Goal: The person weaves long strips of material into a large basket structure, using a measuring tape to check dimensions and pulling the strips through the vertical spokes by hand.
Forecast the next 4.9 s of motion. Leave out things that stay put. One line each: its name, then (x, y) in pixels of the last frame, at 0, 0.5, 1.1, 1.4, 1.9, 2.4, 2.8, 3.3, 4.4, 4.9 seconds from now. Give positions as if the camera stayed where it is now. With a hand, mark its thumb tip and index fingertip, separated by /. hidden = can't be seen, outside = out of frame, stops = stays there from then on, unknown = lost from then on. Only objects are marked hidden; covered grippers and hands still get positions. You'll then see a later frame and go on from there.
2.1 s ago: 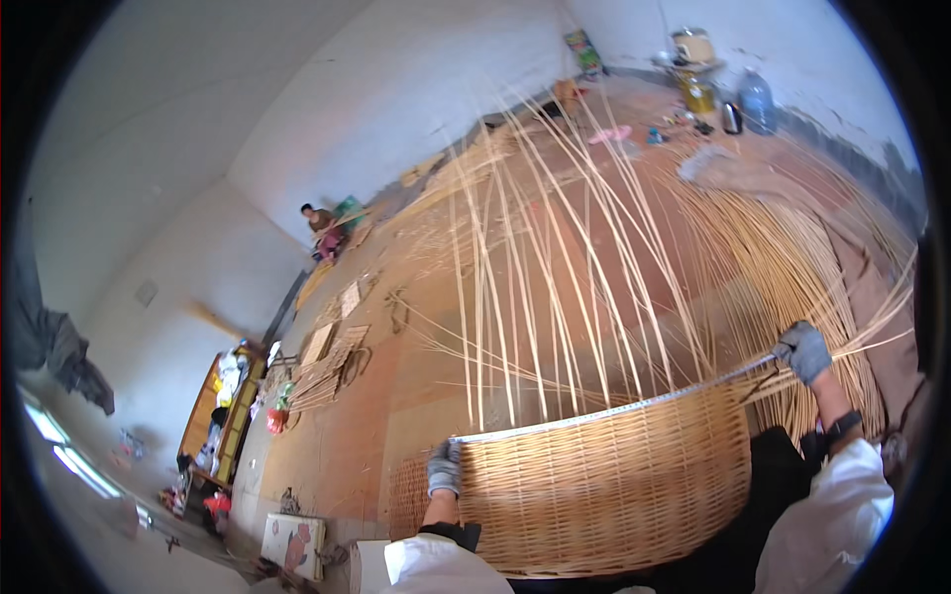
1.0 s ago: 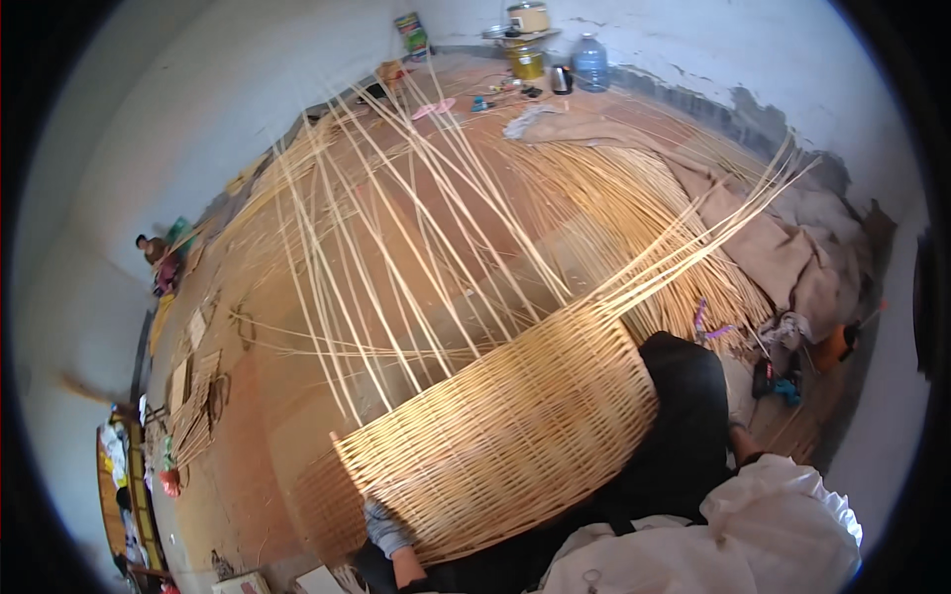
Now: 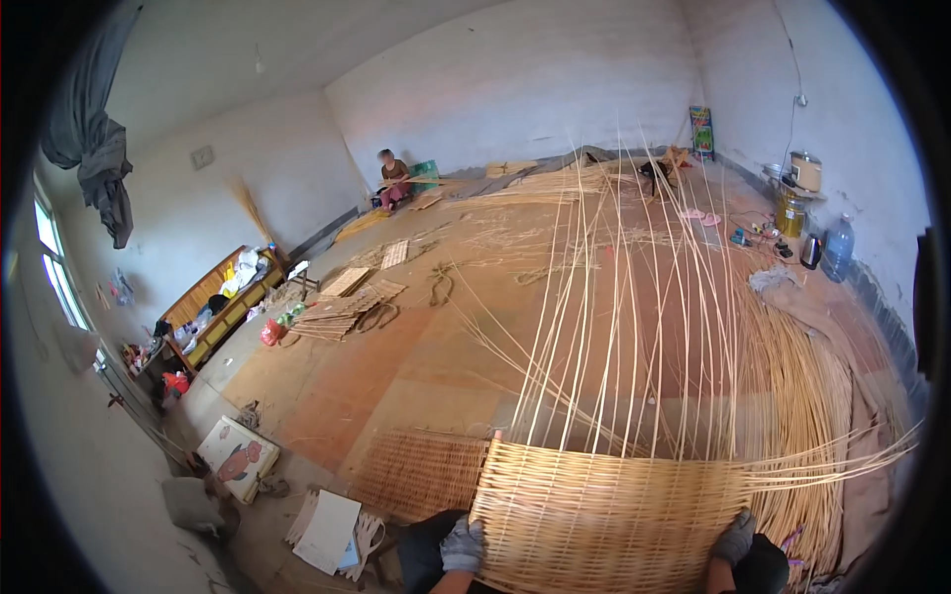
wicker basket with long spokes: (609, 517) (611, 500) (630, 443) (587, 450) (607, 472) (597, 502) (635, 495) (580, 510) (640, 494) (629, 481)
blue and white tape measure: hidden hidden hidden (702, 592) (702, 592) (702, 592) (702, 592) (702, 592) (702, 592) (686, 580)
left hand: (479, 522)/(467, 519) (504, 408)/(501, 414) (354, 351)/(390, 360) (345, 410)/(358, 405) outside unknown
right hand: (747, 510)/(744, 515) (735, 467)/(738, 454) (855, 466)/(850, 425) (750, 553)/(802, 492) (725, 586)/(766, 529) (836, 483)/(817, 460) (807, 481)/(784, 465) (688, 510)/(696, 505) outside (723, 575)/(724, 573)

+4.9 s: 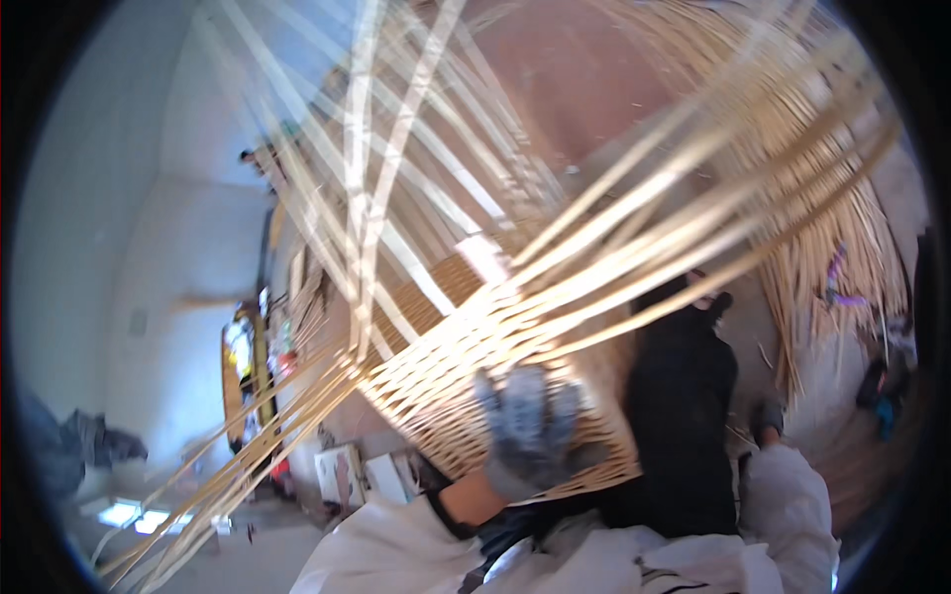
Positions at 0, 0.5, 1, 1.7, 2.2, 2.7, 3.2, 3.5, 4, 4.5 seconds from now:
wicker basket with long spokes: (490, 379) (428, 427) (428, 427) (408, 414) (394, 423) (424, 401) (445, 396) (446, 404) (441, 443) (435, 399)
blue and white tape measure: (718, 414) (655, 420) (500, 334) (433, 316) (412, 321) (454, 270) (453, 270) (447, 272) (549, 363) (818, 327)
left hand: (599, 457)/(563, 392) outside (283, 474)/(295, 474) (233, 498)/(239, 467) (227, 423)/(236, 415) (236, 406)/(246, 401) (239, 396)/(251, 392) (247, 382)/(259, 377) (332, 510)/(320, 479) (170, 370)/(177, 342)
right hand: (755, 414)/(756, 410) outside (277, 479)/(295, 478) (259, 376)/(268, 363) (277, 371)/(283, 360) (293, 271)/(318, 249) (329, 254)/(358, 232) (296, 300)/(332, 269) (613, 585)/(618, 582) (872, 439)/(859, 452)

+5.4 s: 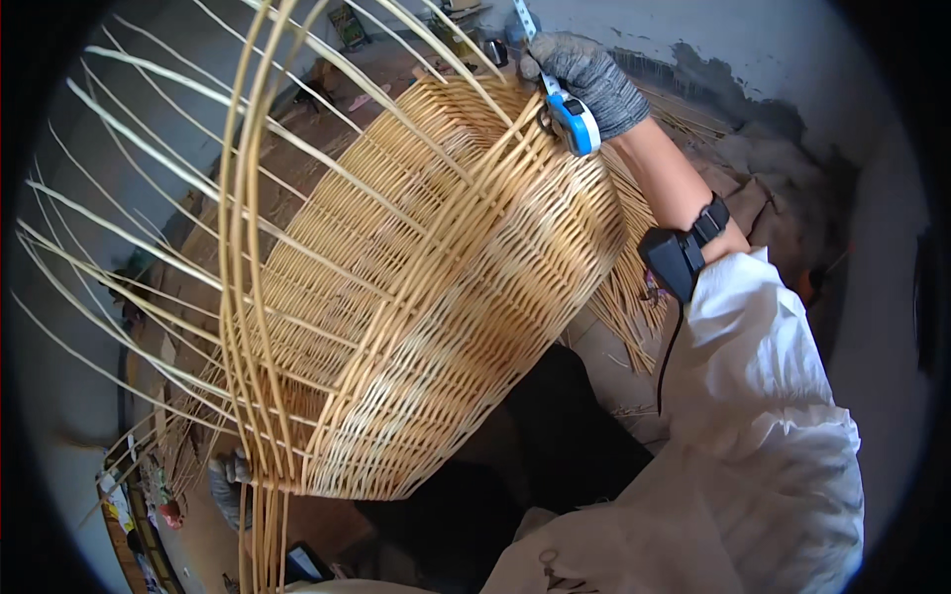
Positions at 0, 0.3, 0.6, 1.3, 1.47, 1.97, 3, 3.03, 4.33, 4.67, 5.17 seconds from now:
wicker basket with long spokes: (431, 297) (456, 305) (466, 329) (486, 314) (482, 320) (318, 447) (381, 425) (379, 423) (471, 367) (469, 347) (456, 365)
blue and white tape measure: (571, 122) (580, 140) (521, 131) (526, 178) (562, 163) (514, 254) (330, 386) (329, 382) (463, 268) (555, 316) hidden
left hand: (215, 478)/(213, 464) (235, 452)/(232, 436) (253, 411)/(250, 396) (268, 391)/(267, 379) (275, 384)/(273, 371) (190, 478)/(189, 465) (240, 447)/(243, 442) (239, 445)/(242, 440) (300, 423)/(310, 430) (432, 419)/(431, 428) (531, 307)/(499, 281)
right hand: (532, 36)/(524, 50) (543, 70)/(531, 88) (509, 98)/(506, 111) (529, 141)/(508, 138) (553, 136)/(531, 134) (489, 202)/(477, 205) (382, 362)/(381, 371) (377, 361)/(376, 370) (547, 228)/(550, 221) (664, 288)/(661, 287) (535, 276)/(517, 254)

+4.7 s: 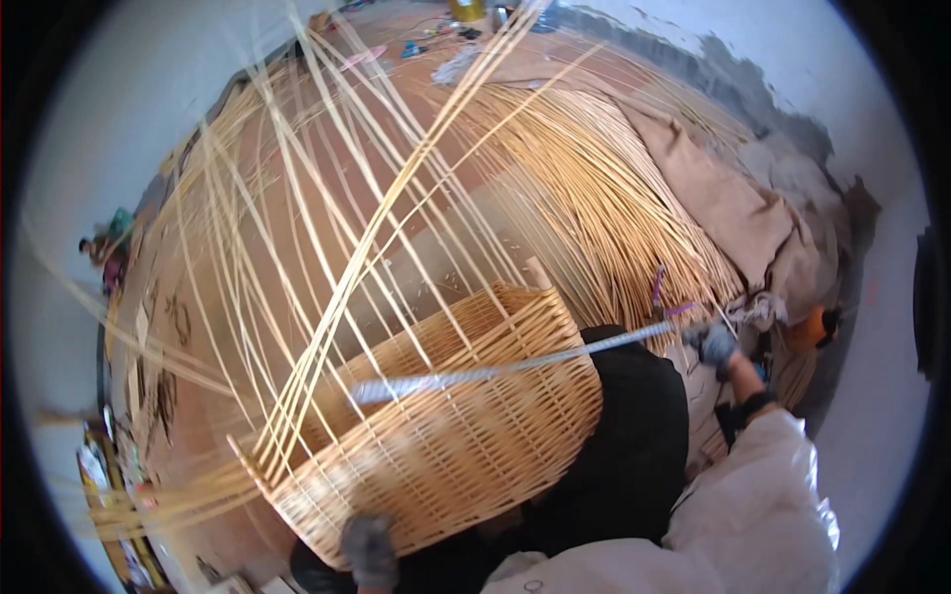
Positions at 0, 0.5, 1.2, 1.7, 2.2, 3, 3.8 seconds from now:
wicker basket with long spokes: (438, 423) (418, 458) (357, 556) (328, 583) outside outside outside
left hand: (387, 521)/(387, 524) (527, 380)/(485, 341) (286, 590)/(281, 588) outside/(269, 591) outside outside outside
right hand: (688, 342)/(685, 340) (539, 346)/(517, 313) (484, 442)/(506, 430) (324, 527)/(333, 503) outside/(396, 588) (383, 578)/(419, 561) (374, 571)/(412, 549)

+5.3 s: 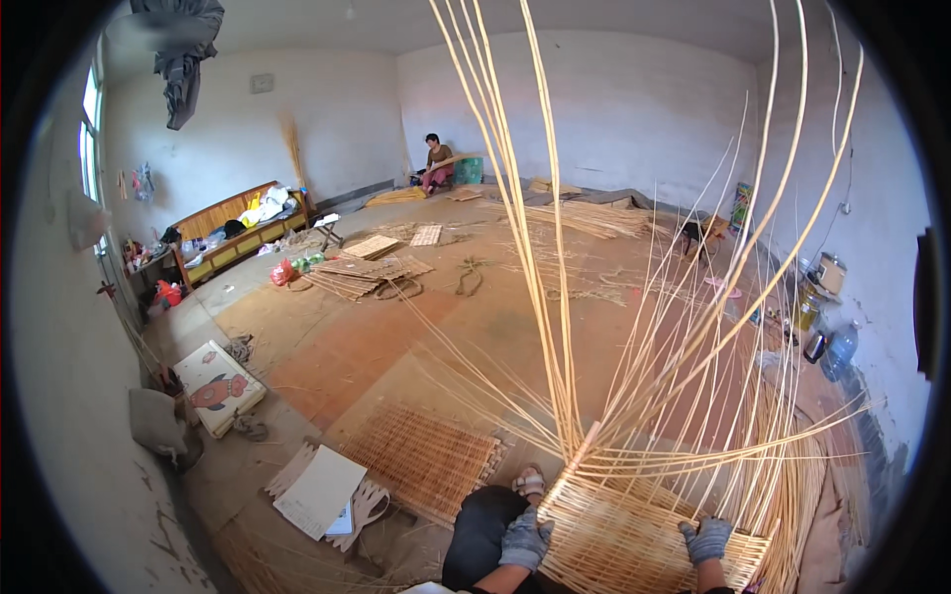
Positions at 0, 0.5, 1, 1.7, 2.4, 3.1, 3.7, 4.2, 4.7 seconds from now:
wicker basket with long spokes: (639, 538) (640, 544) (638, 522) (643, 501) (647, 482) (592, 491) (588, 470) (658, 477) (667, 479)
long wicker weaving strip: hidden hidden hidden hidden (722, 451) (675, 457) (635, 443) (700, 427) (676, 436)
left hand: (552, 522)/(532, 507) (552, 525)/(532, 511) (543, 507)/(538, 491) (580, 456)/(576, 436) (584, 385)/(591, 393) (533, 402)/(557, 404) (546, 381)/(562, 394) (562, 407)/(564, 409) (627, 444)/(615, 447)
right hand: (678, 525)/(700, 529) (680, 530)/(703, 533) (682, 508)/(703, 511) (657, 446)/(653, 433) (638, 455)/(639, 460) (644, 409)/(642, 406) (653, 425)/(638, 427) (669, 428)/(661, 435) (680, 421)/(678, 420)

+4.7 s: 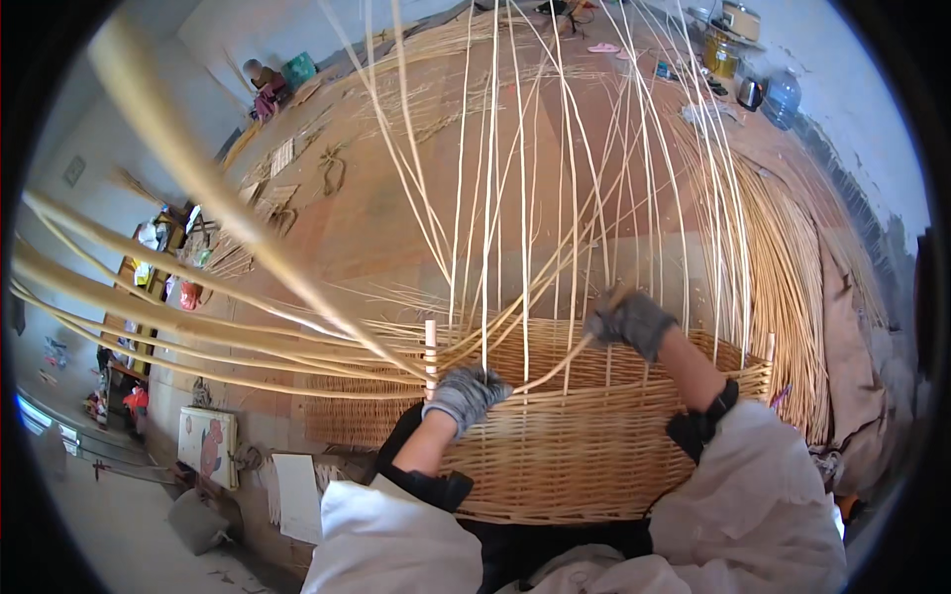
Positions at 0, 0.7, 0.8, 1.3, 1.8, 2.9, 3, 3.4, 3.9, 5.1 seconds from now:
wicker basket with long spokes: (587, 423) (598, 436) (619, 435) (616, 426) (612, 410) (627, 419) (645, 420) (671, 414) (653, 391) (527, 467)
long wicker weaving strip: (582, 345) (598, 321) (652, 288) (736, 295) (628, 300) (784, 265) (811, 309) (825, 330) (809, 281) (750, 411)
left hand: (499, 391)/(486, 395) (528, 372)/(481, 373) (564, 390)/(524, 364) (585, 326)/(578, 304) (595, 368)/(573, 371) (668, 371)/(641, 368) (693, 365)/(661, 365) (732, 391)/(709, 352) (726, 350)/(706, 339) (413, 415)/(401, 404)
right hand: (579, 324)/(576, 320) (599, 347)/(595, 334) (616, 316)/(612, 309) (649, 343)/(653, 341) (619, 283)/(617, 264) (758, 294)/(762, 278) (778, 330)/(776, 316) (784, 343)/(778, 340) (769, 320)/(767, 317) (607, 449)/(605, 444)

